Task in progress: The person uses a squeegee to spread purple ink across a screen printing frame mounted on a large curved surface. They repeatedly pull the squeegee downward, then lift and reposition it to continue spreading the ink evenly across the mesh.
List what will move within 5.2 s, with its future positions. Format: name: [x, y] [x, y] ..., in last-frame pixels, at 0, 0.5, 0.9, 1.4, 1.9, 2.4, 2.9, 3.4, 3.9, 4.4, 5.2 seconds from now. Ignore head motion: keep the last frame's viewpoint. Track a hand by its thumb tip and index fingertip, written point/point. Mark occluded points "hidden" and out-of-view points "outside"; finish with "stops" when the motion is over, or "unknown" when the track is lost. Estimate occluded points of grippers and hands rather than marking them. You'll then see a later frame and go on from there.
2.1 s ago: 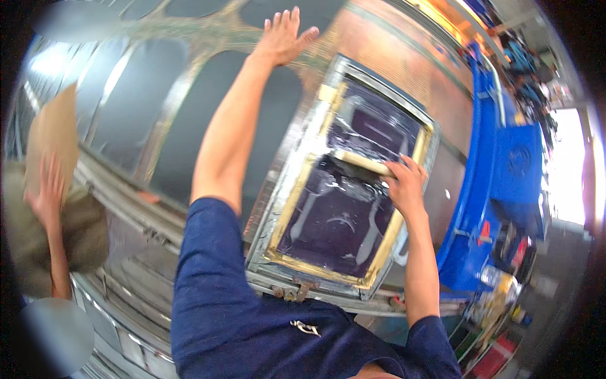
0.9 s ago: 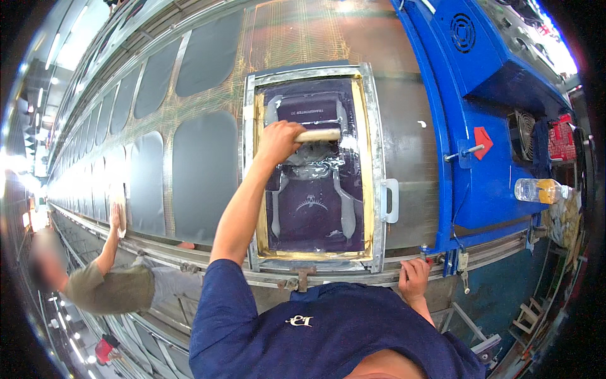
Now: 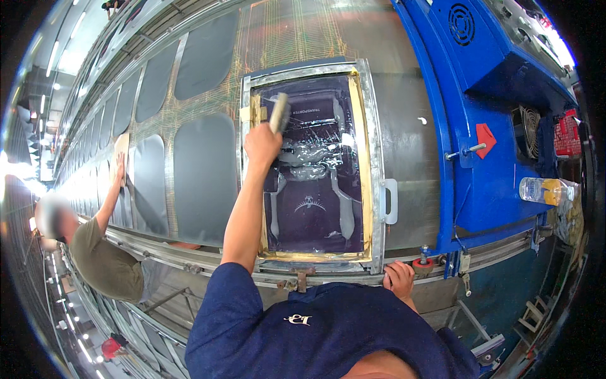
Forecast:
wooden-handled squeegee: [276, 118] [312, 147] [311, 143] [311, 169] [308, 161] [302, 146] [281, 139] [296, 133] [310, 154] [314, 140] [308, 163]
left hand: [278, 134]/[269, 132] [297, 154]/[304, 140] [295, 150]/[302, 139] [294, 175]/[300, 163] [292, 170]/[299, 156] [289, 155]/[294, 144] [277, 156]/[269, 150] [294, 149]/[285, 145] [294, 162]/[302, 150] [301, 147]/[307, 138] [292, 173]/[301, 157]

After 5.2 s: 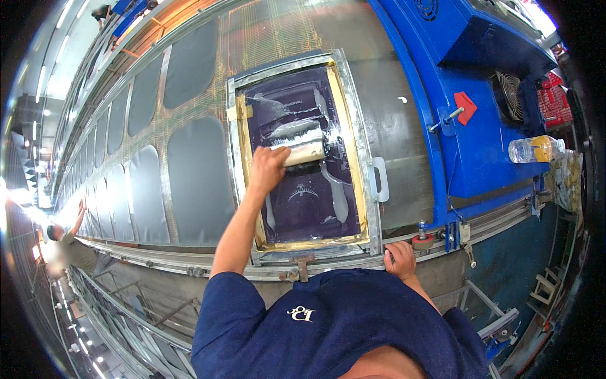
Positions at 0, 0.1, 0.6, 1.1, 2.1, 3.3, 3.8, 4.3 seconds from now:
wooden-handled squeegee: [296, 154] [293, 144] [296, 124] [299, 173] [297, 152] [295, 153] [289, 138] [294, 153]
left hand: [282, 165]/[289, 149] [277, 156]/[284, 141] [283, 136]/[289, 124] [284, 185]/[291, 168] [283, 160]/[289, 149] [282, 163]/[287, 150] [274, 150]/[279, 139] [282, 167]/[285, 150]
right hand: [388, 252]/[388, 245] [388, 254]/[388, 247] [388, 252]/[389, 246] [388, 252]/[389, 246] [389, 252]/[389, 246] [387, 248]/[388, 245] [489, 183]/[510, 178] [528, 139]/[537, 136]

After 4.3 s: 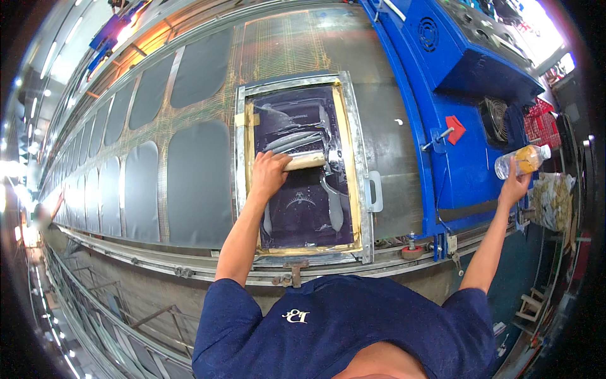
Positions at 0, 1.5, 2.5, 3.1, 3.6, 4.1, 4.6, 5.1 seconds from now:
wooden-handled squeegee: [297, 162] [296, 177] [304, 165] [296, 150] [294, 135] [303, 171] [298, 157] [295, 150]
plastic bottle with orange label: [522, 162] [333, 129] [368, 111] [505, 160] [501, 155] stops
left hand: [284, 174]/[289, 158] [285, 187]/[289, 174] [291, 175]/[295, 163] [283, 158]/[288, 147] [283, 147]/[288, 136] [288, 178]/[296, 164] [283, 161]/[291, 150] [283, 161]/[286, 149]
right hand: [513, 159]/[522, 156] [339, 128]/[325, 120] [361, 132]/[372, 110] [496, 157]/[509, 156] [477, 179]/[497, 179] [381, 261]/[381, 250] stops

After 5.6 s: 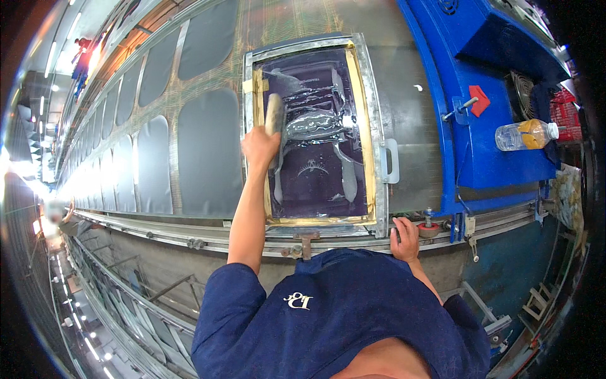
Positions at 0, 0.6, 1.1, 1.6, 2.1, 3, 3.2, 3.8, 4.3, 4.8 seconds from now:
wooden-handled squeegee: [272, 119] [310, 132] [315, 136] [315, 130] [331, 158] [313, 134] [313, 129] [252, 168] [300, 128] [317, 143]
left hand: [276, 133]/[267, 133] [296, 144]/[303, 131] [301, 148]/[306, 134] [301, 139]/[306, 127] [314, 164]/[321, 153] [301, 144]/[307, 131] [300, 136]/[305, 125] [260, 180]/[253, 181] [297, 144]/[290, 141] [303, 154]/[309, 140]

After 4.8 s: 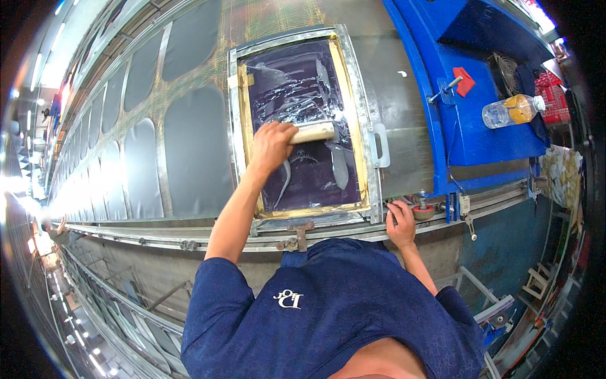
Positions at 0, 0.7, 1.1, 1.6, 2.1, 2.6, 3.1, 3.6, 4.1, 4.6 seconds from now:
wooden-handled squeegee: [304, 134] [302, 134] [299, 102] [292, 84] [274, 53] [291, 47] [291, 68] [307, 186] stops
left hand: [290, 145]/[296, 130] [288, 141]/[293, 128] [291, 119]/[286, 101] [266, 94]/[269, 86] [259, 64]/[254, 59] [274, 61]/[269, 54] [272, 82]/[270, 74] [283, 192]/[287, 181] [293, 198]/[292, 185] [286, 199]/[290, 185]
right hand: [390, 214]/[390, 205] [392, 201]/[393, 192] [375, 122]/[378, 121] [314, 83]/[322, 71] [294, 55]/[295, 48] [311, 49]/[311, 42] [311, 70]/[309, 64] [331, 187]/[329, 176] [384, 121]/[391, 118] [378, 120]/[383, 121]

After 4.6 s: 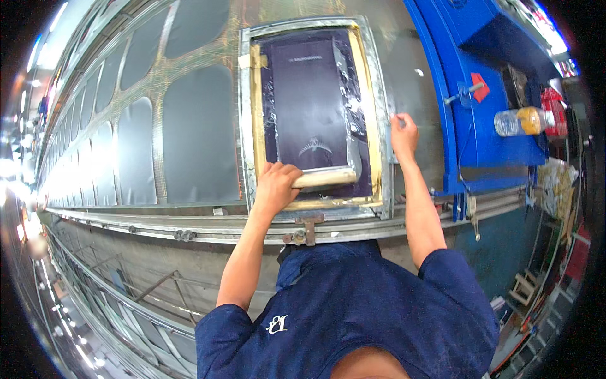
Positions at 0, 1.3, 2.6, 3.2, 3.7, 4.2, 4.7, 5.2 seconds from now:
wooden-handled squeegee: [318, 177] [206, 218] [208, 193] [204, 209] [203, 199] [204, 195] [207, 218] [198, 133]
metal screen printing frame with purple mesh: [312, 114] [219, 121] [217, 125] [211, 121] [210, 121] [212, 122] [211, 122] [208, 128]
left hand: [295, 189]/[301, 175] [194, 226]/[193, 212] [192, 201]/[192, 189] [187, 216]/[190, 204] [190, 206]/[191, 193] [190, 200]/[190, 189] [194, 225]/[195, 212] [182, 143]/[184, 130]
right hand: [393, 115]/[396, 117] [272, 118]/[279, 120] [272, 120]/[279, 122] [268, 118]/[276, 118] [268, 117]/[277, 117] [270, 116]/[278, 116] [272, 117]/[280, 117] [269, 124]/[276, 125]

